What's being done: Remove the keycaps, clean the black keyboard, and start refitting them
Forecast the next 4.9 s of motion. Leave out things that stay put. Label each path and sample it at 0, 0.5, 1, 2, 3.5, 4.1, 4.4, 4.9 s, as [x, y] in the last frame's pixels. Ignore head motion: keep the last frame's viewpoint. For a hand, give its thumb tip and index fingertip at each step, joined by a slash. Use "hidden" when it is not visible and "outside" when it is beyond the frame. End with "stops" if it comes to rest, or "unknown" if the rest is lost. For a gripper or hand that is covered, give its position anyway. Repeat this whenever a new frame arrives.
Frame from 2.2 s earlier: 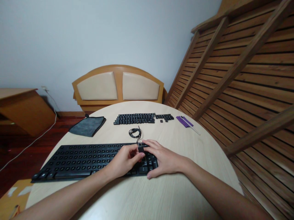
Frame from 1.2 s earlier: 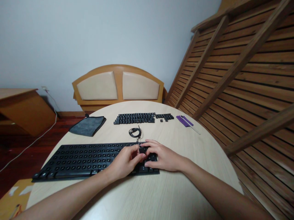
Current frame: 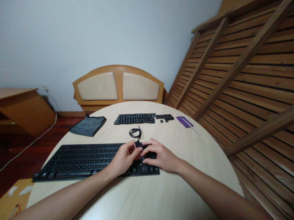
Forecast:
black keyboard: [102, 160] [102, 160] [102, 160] [102, 160] [98, 160] [96, 161] stops
wire keycap puller with black handle: [138, 144] [139, 145] [139, 146] [139, 146] [142, 147] [142, 147] [145, 153] [143, 152]
small black keycap: [143, 158] [144, 160] [170, 124] [169, 120] stops
left hand: [143, 148]/[140, 153] [143, 149]/[140, 153] [142, 149]/[140, 155] [142, 148]/[139, 154] [145, 151]/[143, 158] [145, 152]/[142, 158] [147, 157]/[141, 163] [145, 155]/[142, 161]
right hand: [143, 163]/[142, 158] [144, 166]/[142, 160] [170, 125]/[169, 123] [171, 122]/[169, 120] [151, 179]/[143, 150] [150, 180]/[142, 153] [149, 179]/[142, 154] [148, 173]/[146, 163]

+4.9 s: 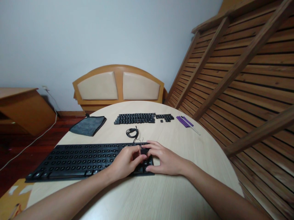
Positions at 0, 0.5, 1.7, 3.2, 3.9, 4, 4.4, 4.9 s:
black keyboard: [96, 161] [96, 161] [96, 161] [96, 161] [96, 161] [96, 161] [95, 162] [129, 165]
wire keycap puller with black handle: [143, 152] [139, 145] [139, 145] [139, 145] [139, 145] [137, 143] [121, 127] [121, 127]
small black keycap: hidden [145, 157] [145, 157] [173, 121] stops
left hand: [145, 155]/[142, 161] [144, 149]/[142, 153] [144, 149]/[141, 154] [143, 149]/[140, 154] [144, 148]/[141, 154] [142, 145]/[139, 151] [129, 129]/[127, 133] [128, 129]/[126, 134]
right hand: [148, 173]/[146, 162] [145, 162]/[145, 158] [144, 163]/[142, 160] [174, 122]/[171, 120] [173, 120]/[171, 118] [167, 120]/[165, 120] [133, 179]/[133, 173] [172, 179]/[172, 176]

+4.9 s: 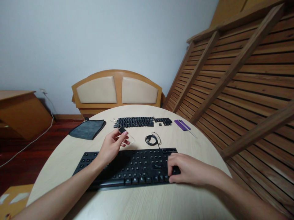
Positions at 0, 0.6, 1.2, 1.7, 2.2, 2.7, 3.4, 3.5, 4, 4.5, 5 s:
black keyboard: [130, 167] [174, 168] [175, 167] [173, 163] stops
wire keycap puller with black handle: [122, 130] [132, 138] [140, 143] [133, 142] [130, 145] [127, 150] [125, 155] [125, 154] [131, 144] [137, 138] [139, 136]
black modifier keycap: [30, 180] [30, 180] [30, 180] [30, 180] [30, 180] [30, 180] [92, 165] [98, 164] [124, 158] [128, 142] [130, 142]
left hand: [129, 132]/[127, 137] [137, 140]/[134, 145] [131, 173]/[135, 145] [122, 175]/[133, 140] [121, 175]/[130, 139] [120, 175]/[131, 139] [120, 176]/[131, 141] [120, 176]/[132, 141] [123, 171]/[132, 142] [130, 144]/[131, 141] [133, 143]/[136, 142]
right hand: [171, 181]/[171, 178] [169, 172]/[165, 153] [133, 149]/[137, 146] [126, 147]/[129, 147] [124, 144]/[123, 148] [121, 150]/[122, 157] [120, 161]/[122, 163] [120, 161]/[124, 162] [124, 147]/[124, 148] [131, 138]/[130, 142] [133, 140]/[134, 133]

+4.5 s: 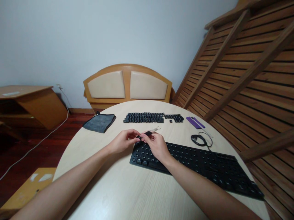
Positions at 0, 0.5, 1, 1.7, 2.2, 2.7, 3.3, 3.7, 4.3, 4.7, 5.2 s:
wire keycap puller with black handle: [148, 134] [150, 132] [150, 132] [154, 131] [155, 130] [155, 132] [153, 129] [153, 130] [156, 130] [152, 133] [149, 137]
black modifier keycap: [139, 138] [141, 138] [142, 140] [142, 135] [142, 133] [142, 133] [142, 133] [142, 133] [137, 133] [126, 125] [125, 123]
left hand: [140, 140]/[142, 137] [144, 139]/[146, 138] [142, 141]/[146, 140] [143, 137]/[143, 132] [142, 133]/[142, 129] [143, 136]/[142, 132] [144, 135]/[142, 133] [143, 136]/[142, 133] [136, 135]/[137, 133] [124, 126]/[125, 125] [122, 124]/[124, 123]
right hand: [142, 134]/[140, 137] [143, 135]/[145, 128] [143, 137]/[144, 127] [147, 131]/[151, 127] [148, 129]/[150, 127] [145, 131]/[148, 131] [144, 133]/[147, 128] [144, 135]/[147, 130] [146, 133]/[151, 129] [143, 134]/[144, 132] [142, 139]/[140, 140]

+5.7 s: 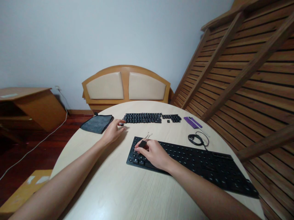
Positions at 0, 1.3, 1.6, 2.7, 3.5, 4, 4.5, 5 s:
wire keycap puller with black handle: [143, 144] [143, 145] [142, 146] [145, 144] [146, 144] [146, 142] [150, 144] [150, 143]
black modifier keycap: [136, 161] [136, 161] [136, 161] hidden [135, 156] [130, 138] [127, 125] [125, 124]
left hand: [125, 128]/[125, 123] [138, 165]/[143, 154] [138, 166]/[143, 150] [138, 162]/[138, 157] [137, 161]/[139, 156] [132, 140]/[131, 138] [128, 126]/[129, 124] [126, 125]/[127, 123]
right hand: [136, 149]/[134, 149] [138, 148]/[136, 153] [137, 149]/[135, 150] [139, 145]/[139, 147] [140, 141]/[139, 153] [140, 140]/[138, 146] [144, 145]/[141, 146] [144, 144]/[142, 148]

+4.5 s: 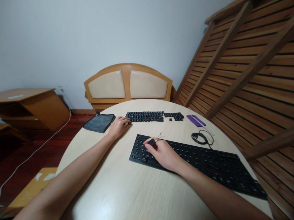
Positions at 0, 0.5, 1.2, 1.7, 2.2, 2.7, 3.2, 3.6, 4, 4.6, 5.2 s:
black modifier keycap: [144, 160] [144, 160] [144, 160] [144, 160] [144, 160] [144, 160] [144, 158] [144, 157] [145, 156] [133, 122] [131, 122]
left hand: [130, 124]/[131, 123] [128, 124]/[129, 122] [133, 129]/[134, 126] [144, 165]/[142, 155] [145, 165]/[143, 156] [145, 165]/[140, 158] [146, 164]/[141, 159] [144, 162]/[140, 161] [145, 163]/[143, 159] [133, 124]/[134, 123] [130, 124]/[132, 122]
right hand: [146, 144]/[143, 145] [146, 143]/[145, 147] [145, 144]/[148, 153] [147, 144]/[146, 150] [147, 145]/[147, 152] [146, 146]/[146, 154] [147, 143]/[148, 152] [147, 143]/[147, 151] [147, 139]/[148, 147] [148, 138]/[147, 146] [145, 141]/[146, 147]

